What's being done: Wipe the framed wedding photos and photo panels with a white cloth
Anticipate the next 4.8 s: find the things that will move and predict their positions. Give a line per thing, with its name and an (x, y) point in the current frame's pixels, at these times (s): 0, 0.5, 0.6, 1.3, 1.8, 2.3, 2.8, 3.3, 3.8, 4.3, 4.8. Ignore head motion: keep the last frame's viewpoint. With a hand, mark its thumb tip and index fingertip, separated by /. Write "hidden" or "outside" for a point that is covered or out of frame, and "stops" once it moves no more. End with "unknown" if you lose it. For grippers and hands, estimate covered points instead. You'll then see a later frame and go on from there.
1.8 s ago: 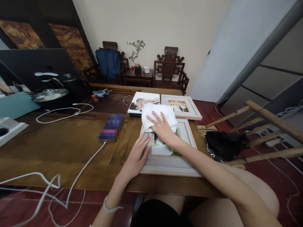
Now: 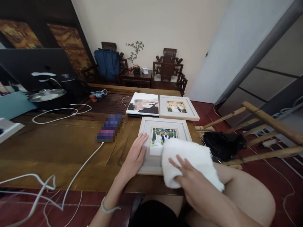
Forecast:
white cloth: (190, 164) (158, 123) (157, 129) (165, 119) (173, 158) (170, 122) (173, 157) (182, 129) (183, 146) (186, 144) (179, 127)
left hand: (144, 146)/(149, 136) (143, 146)/(140, 132) (142, 147)/(140, 131) (143, 148)/(150, 138) stops
right hand: (184, 187)/(172, 184) (151, 134)/(147, 132) (150, 142)/(146, 139) (160, 131)/(154, 128) (171, 178)/(160, 176) (168, 134)/(162, 134) (183, 176)/(164, 177) (182, 140)/(172, 139) (189, 164)/(172, 161) (183, 162)/(172, 157) (178, 140)/(167, 136)

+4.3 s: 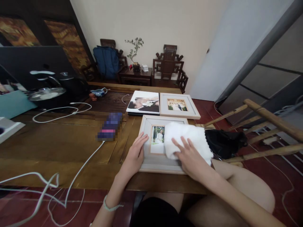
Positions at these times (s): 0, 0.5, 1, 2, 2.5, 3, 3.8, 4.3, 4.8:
white cloth: (187, 143) (180, 125) (177, 157) (191, 163) (188, 128) (193, 154) (202, 160) stops
framed green garden wedding photo: (166, 141) (166, 141) (166, 141) (166, 141) (167, 141) (165, 148) (199, 103) (206, 102) (214, 102)
framed golden hall wedding photo: (177, 105) (177, 105) (177, 105) (177, 105) (177, 105) (177, 105) (172, 105) (170, 105) (167, 107)
left hand: (143, 146)/(151, 137) (143, 146)/(151, 137) (143, 146)/(150, 137) (143, 146)/(150, 137) (142, 144)/(140, 132) (140, 152)/(139, 148) (168, 102)/(171, 102) (168, 111)/(168, 111) unknown
right hand: (184, 160)/(173, 155) (179, 138)/(168, 134) (183, 180)/(165, 177) (195, 188)/(177, 183) (188, 141)/(177, 135) (209, 176)/(198, 180) (228, 122)/(225, 115) (233, 122)/(235, 115) (246, 124)/(247, 117)

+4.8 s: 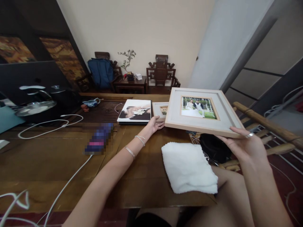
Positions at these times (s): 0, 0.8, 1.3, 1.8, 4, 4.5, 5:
white cloth: (188, 168) (188, 168) (188, 168) (188, 168) hidden (185, 154) (177, 133)
framed green garden wedding photo: (199, 108) (201, 100) (178, 112) (170, 111) (167, 111) stops
framed golden hall wedding photo: (157, 114) (144, 123) (138, 156) (140, 157) (155, 155) (155, 155) (156, 151)
right hand: (230, 128)/(230, 121) (229, 120)/(228, 111) (197, 120)/(197, 115) (189, 113)/(187, 114) unknown

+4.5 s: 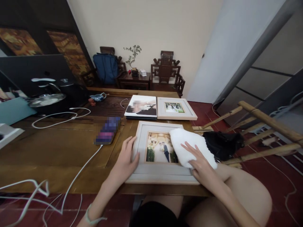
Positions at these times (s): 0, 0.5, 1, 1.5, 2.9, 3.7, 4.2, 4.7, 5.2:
white cloth: (191, 148) (184, 129) (166, 123) (195, 143) (179, 121) (178, 129) (186, 168) (178, 124) (173, 162)
left hand: (137, 152)/(137, 138) (145, 148)/(149, 139) (139, 148)/(149, 140) (139, 149)/(148, 140) (142, 147)/(148, 139) (139, 148)/(148, 139) stops
right hand: (197, 166)/(187, 168) (183, 141)/(175, 140) (162, 132)/(160, 135) (195, 156)/(184, 157) (176, 130)/(168, 127) (176, 141)/(166, 137) (183, 188)/(168, 185) (177, 135)/(167, 131) (173, 181)/(159, 177)

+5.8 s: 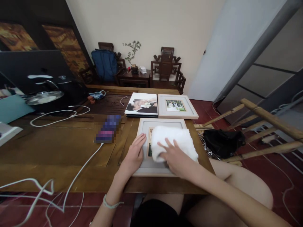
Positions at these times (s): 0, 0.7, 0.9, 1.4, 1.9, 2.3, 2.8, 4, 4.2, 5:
white cloth: (173, 144) (162, 121) (178, 121) (207, 155) (195, 130) (204, 163) (170, 138) (180, 124) (180, 133) (180, 121)
right hand: (170, 159)/(159, 156) (154, 132)/(152, 131) (170, 128)/(167, 129) (202, 168)/(190, 167) (193, 143)/(184, 142) (193, 183)/(182, 178) (171, 149)/(161, 151) (174, 137)/(169, 135) (173, 147)/(168, 143) (173, 133)/(168, 130)

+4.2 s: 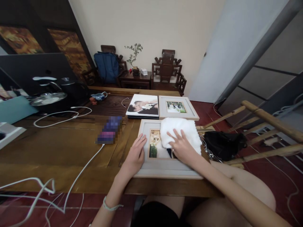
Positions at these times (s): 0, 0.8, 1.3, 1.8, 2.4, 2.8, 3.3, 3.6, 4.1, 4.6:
white cloth: (180, 134) (181, 123) (177, 165) (173, 125) (174, 160) (180, 126) (175, 151) (169, 124) (162, 154) (160, 121)
left hand: (143, 148)/(150, 138) (143, 148)/(150, 138) (143, 148)/(149, 138) (143, 148)/(150, 139) (143, 148)/(149, 138) (144, 148)/(150, 138) (143, 148)/(149, 138) (146, 147)/(148, 135) (144, 146)/(144, 133) (144, 147)/(149, 139)
right hand: (174, 148)/(168, 145) (174, 134)/(169, 131) (172, 189)/(162, 185) (173, 138)/(164, 135) (183, 180)/(166, 180) (181, 138)/(171, 138) (177, 171)/(162, 164) (167, 136)/(158, 133) (157, 180)/(148, 172) (155, 131)/(152, 132)

